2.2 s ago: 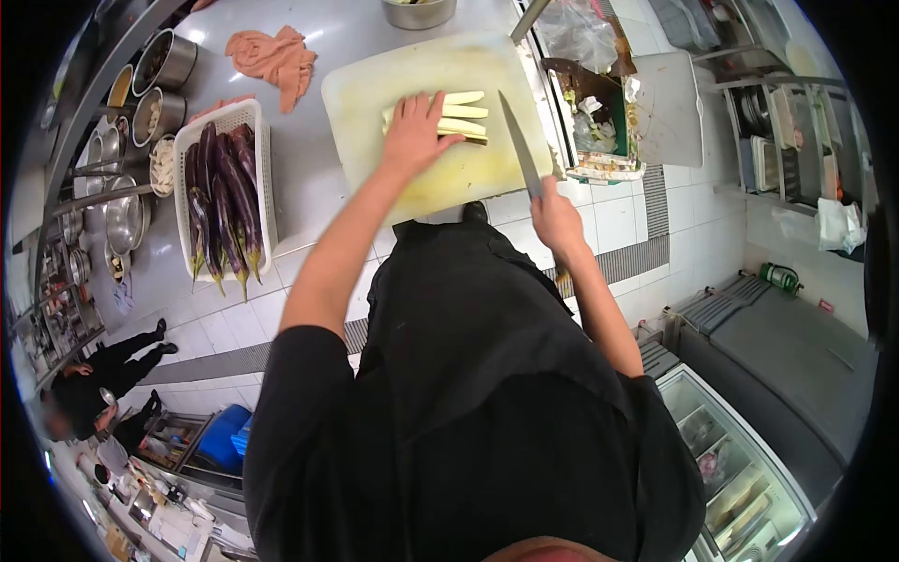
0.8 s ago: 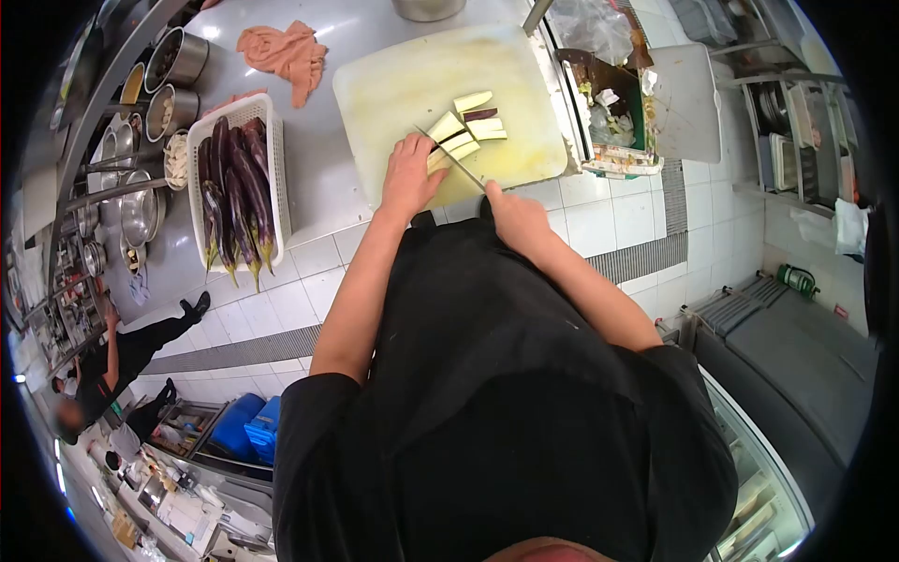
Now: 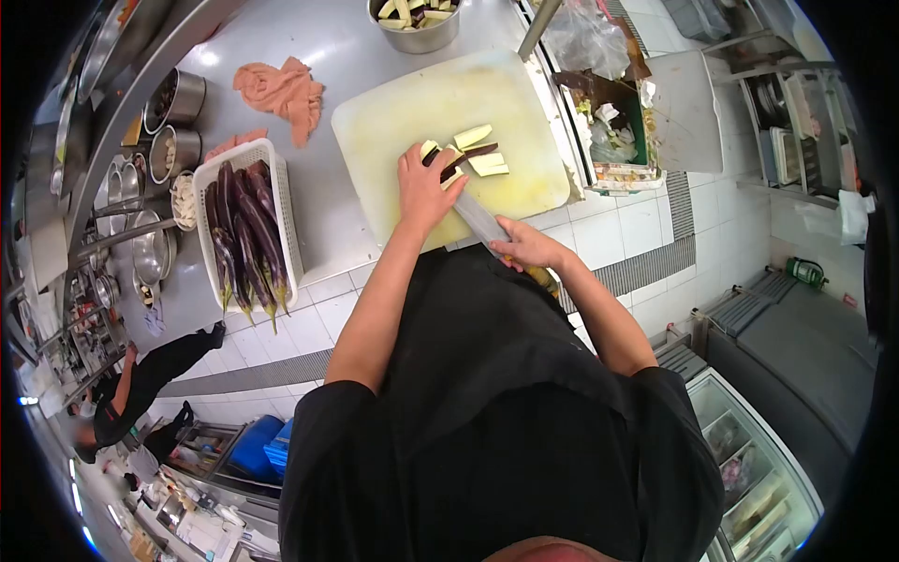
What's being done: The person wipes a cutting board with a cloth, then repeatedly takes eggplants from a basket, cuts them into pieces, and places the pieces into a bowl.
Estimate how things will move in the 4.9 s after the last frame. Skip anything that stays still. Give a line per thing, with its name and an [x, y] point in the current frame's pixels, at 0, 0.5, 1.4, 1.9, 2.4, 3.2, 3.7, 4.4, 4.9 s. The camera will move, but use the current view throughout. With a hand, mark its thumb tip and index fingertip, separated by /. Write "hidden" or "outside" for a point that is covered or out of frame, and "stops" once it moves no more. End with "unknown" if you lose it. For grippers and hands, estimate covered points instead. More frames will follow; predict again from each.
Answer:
large kitchen knife: [486, 228] [512, 125] [513, 106] [573, 174] [513, 175] [518, 172] [456, 142] [474, 169] [484, 187]
bunch of eggplant strips: [452, 159] outside outside hidden hidden hidden hidden hidden hidden
long purple eggplant: hidden hidden hidden [217, 227] [223, 196] [165, 273] [428, 206] [402, 193] [409, 194]
green eggplant stem: hidden hidden hidden hidden hidden hidden [455, 163] [470, 142] hidden
left hand: [466, 176]/[451, 147] [448, 8]/outside [436, 18]/outside [226, 190]/[214, 183] [233, 179]/[212, 155] [156, 296]/[134, 286] [414, 238]/[407, 223] [431, 183]/[423, 165] [447, 188]/[445, 170]
right hand: [492, 241]/[491, 237] [520, 149]/[522, 145] [526, 139]/[531, 123] [578, 209]/[584, 187] [535, 204]/[542, 195] [537, 206]/[545, 192] [484, 182]/[490, 162] [516, 206]/[514, 189] [513, 196]/[513, 185]

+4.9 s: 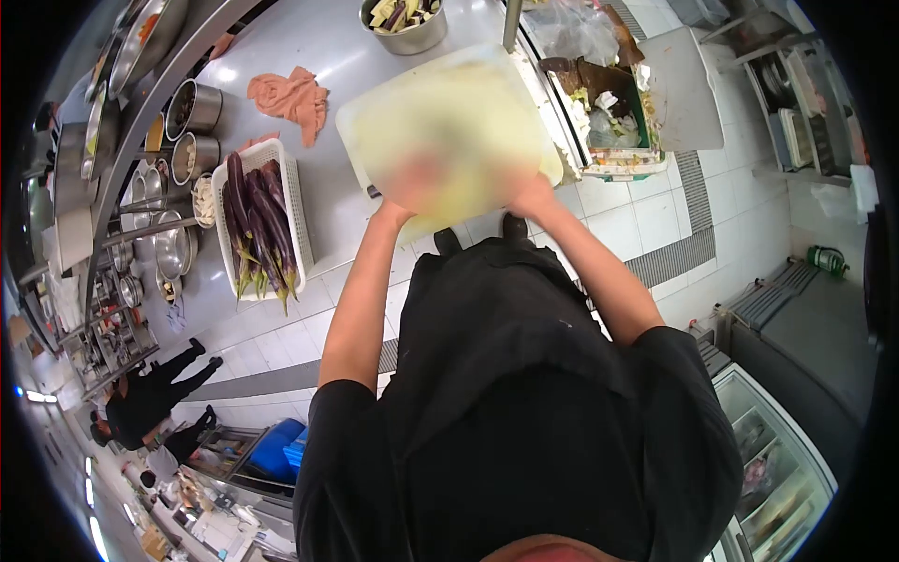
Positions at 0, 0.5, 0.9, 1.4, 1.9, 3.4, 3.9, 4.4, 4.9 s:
large kitchen knife: [476, 170] [487, 187] [472, 201] [478, 187] [448, 212] [463, 200] [410, 182] [439, 191] [509, 180]
long purple eggplant: [405, 180] [412, 178] [413, 178] [434, 176] [441, 171] [405, 174] [406, 171] [407, 171] [417, 163]
left hand: [440, 173]/[437, 156] [427, 128]/[412, 103] [427, 129]/[413, 103] [417, 134]/[404, 112] [421, 135]/[406, 111] [381, 185]/[383, 174] [392, 185]/[387, 178] [391, 185]/[387, 178] [403, 175]/[405, 159]
right hand: [505, 177]/[504, 167] [500, 212]/[499, 198] [473, 220]/[472, 206] [482, 206]/[483, 192] [452, 233]/[453, 223] [511, 217]/[502, 205] [455, 204]/[445, 189] [486, 207]/[479, 197] [549, 216]/[549, 202]

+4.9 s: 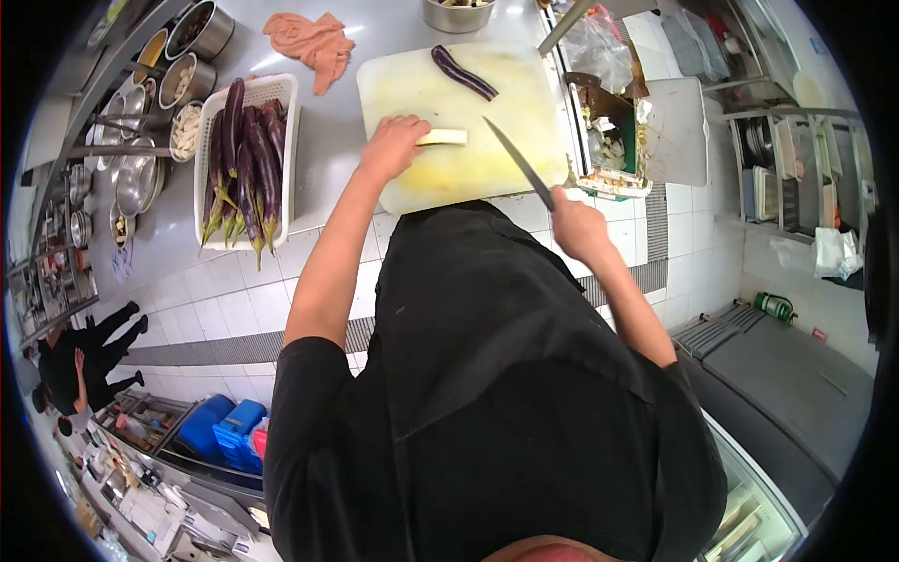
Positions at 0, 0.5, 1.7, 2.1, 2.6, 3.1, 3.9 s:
large kitchen knife: [527, 170] [483, 156] [500, 181] [508, 94] [555, 181] [493, 158] [426, 119]
long purple eggplant: [428, 136] [447, 144] [475, 128] [469, 30] outside hidden hidden
curved eggplant half: [462, 74] [462, 74] [462, 74] [462, 75] [462, 75] [416, 112] [409, 120]
left hand: [419, 143]/[426, 127] [444, 162]/[442, 138] [497, 131]/[488, 109] [498, 33]/[492, 19] [448, 78]/[469, 69] [412, 143]/[418, 122] [405, 132]/[398, 112]
right hand: [558, 211]/[560, 197] [521, 194]/[517, 179] [508, 205]/[507, 198] [515, 124]/[516, 118] [563, 219]/[573, 210] [528, 189]/[524, 178] [460, 137]/[453, 126]

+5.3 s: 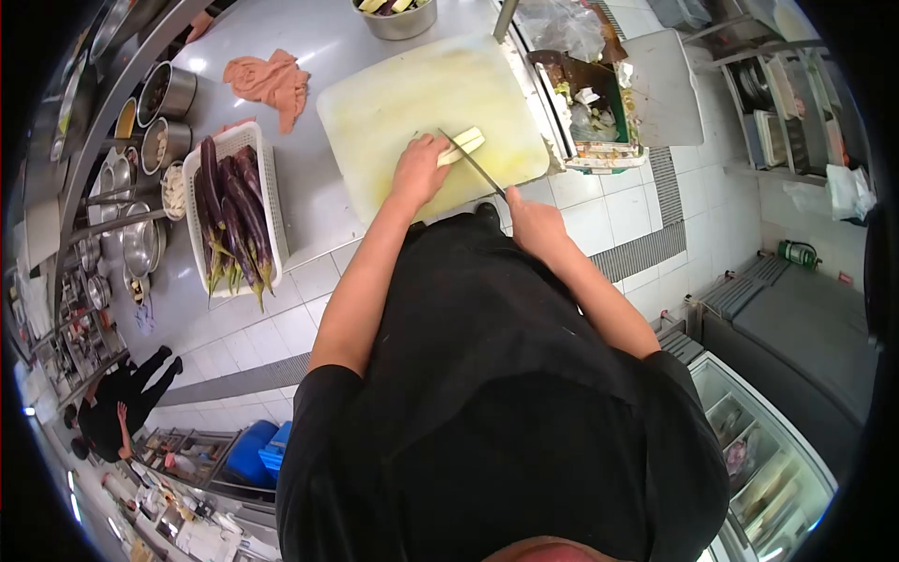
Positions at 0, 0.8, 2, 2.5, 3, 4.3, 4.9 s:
large kitchen knife: [482, 171] [482, 176] [460, 136] [518, 152] [488, 119] [478, 119] [408, 144]
curved eggplant half: [449, 152] [443, 144] [423, 65] outside hidden hidden hidden
long purple eggplant: hidden hidden hidden hidden [208, 247] [358, 168] [396, 192]
green eggplant stem: hidden hidden hidden hidden hidden [400, 150] [441, 149]
left hand: [445, 165]/[447, 147] [434, 163]/[421, 146] [433, 57]/[425, 51] [408, 30]/[393, 18] [216, 237]/[202, 230] [354, 163]/[339, 154] [396, 199]/[382, 188]
right hand: [519, 211]/[515, 196] [509, 207]/[513, 193] [463, 144]/[470, 144] [537, 193]/[540, 167] [513, 160]/[519, 143] [498, 158]/[511, 149] [440, 172]/[448, 161]

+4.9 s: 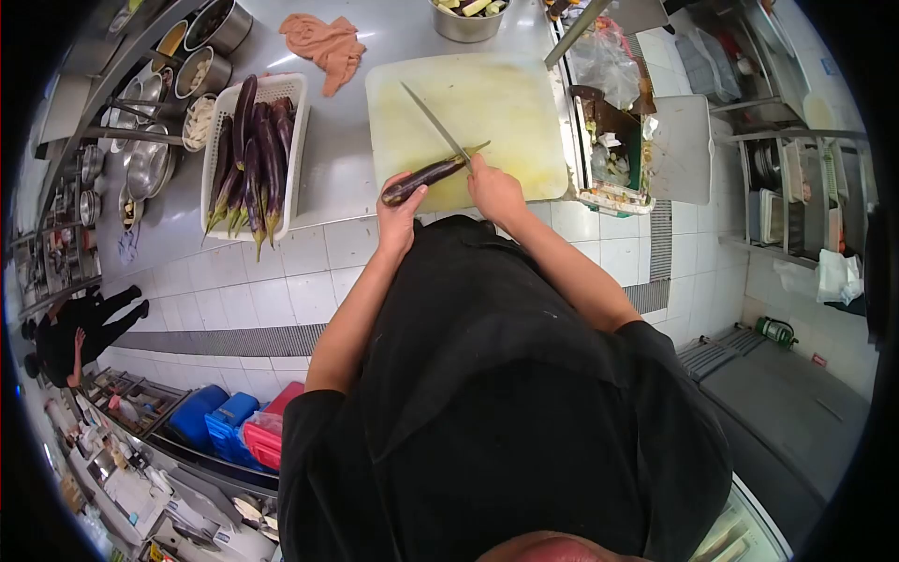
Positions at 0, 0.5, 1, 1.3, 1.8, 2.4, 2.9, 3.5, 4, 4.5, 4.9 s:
large kitchen knife: [447, 136] [482, 150] [481, 169] [564, 167] [511, 181] [484, 186] [477, 185] [487, 167] [510, 173] [453, 149] [440, 150]
long purple eggplant: [424, 177] [413, 164] [421, 168] [440, 156] [441, 156] [446, 157] [464, 155] [490, 115] [422, 131] [420, 147] [423, 146]
green eggplant stem: [475, 149] [494, 142] [494, 142] hidden hidden hidden hidden hidden hidden hidden hidden
left hand: [423, 183]/[411, 170] [447, 164]/[441, 139] [457, 161]/[459, 141] [483, 165]/[486, 144] [473, 112]/[462, 85] [471, 107]/[460, 81] [453, 110]/[449, 85] [504, 130]/[496, 104] [396, 129]/[376, 97] [409, 151]/[409, 130] [421, 158]/[411, 139]
right hand: [470, 169]/[479, 161] [511, 188]/[513, 175] [510, 201]/[507, 192] [567, 194]/[572, 186] [517, 210]/[514, 199] [482, 199]/[478, 189] [473, 202]/[472, 194] [500, 195]/[503, 179] [537, 208]/[534, 195] [490, 181]/[486, 168] [482, 174]/[478, 163]

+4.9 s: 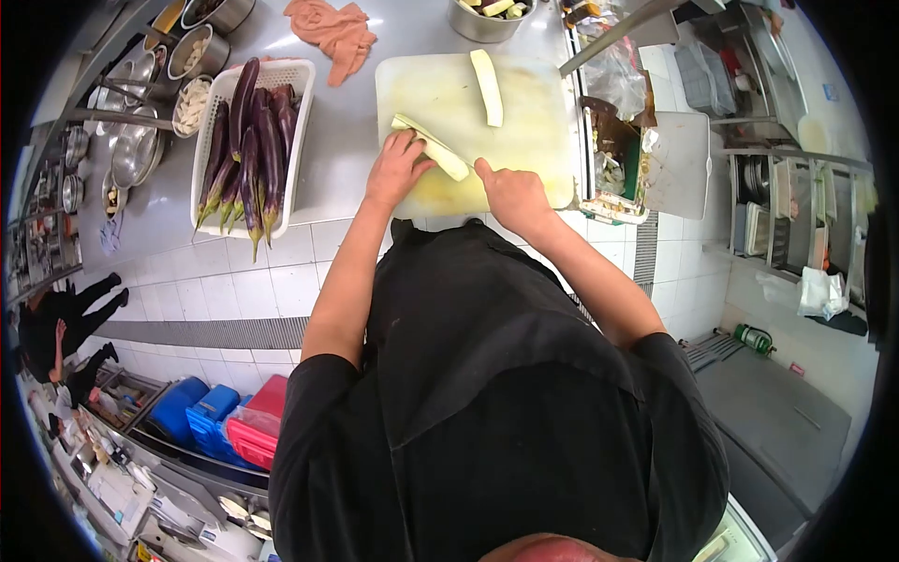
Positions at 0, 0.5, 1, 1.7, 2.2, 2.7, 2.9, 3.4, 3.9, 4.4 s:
large kitchen knife: [455, 155] [473, 175] [500, 227] [484, 156] [451, 154] [538, 244] [564, 211] [535, 167] [502, 156] [477, 172]
long purple eggplant: [431, 146] [432, 144] [471, 120] [471, 120] [471, 120] [471, 120] [477, 120] [482, 144] stops
long eggplant half: [487, 87] [487, 87] [491, 88] [432, 148] [434, 148] [436, 150] [459, 138] [477, 162] stops
left hand: [431, 160]/[423, 140] [438, 162]/[424, 137] [475, 90]/[496, 82] [426, 158]/[436, 149] [435, 161]/[427, 149] [435, 162]/[432, 143] [465, 141]/[481, 108] [488, 165]/[479, 131] [482, 170]/[485, 138] [463, 174]/[462, 150]
right hand: [496, 182]/[493, 170] [514, 211]/[510, 200] [533, 255]/[532, 242] [519, 190]/[514, 175] [488, 181]/[485, 171] [569, 267]/[568, 255] [575, 247]/[583, 239] [551, 212]/[552, 200] [525, 198]/[525, 186] [510, 214]/[508, 202]

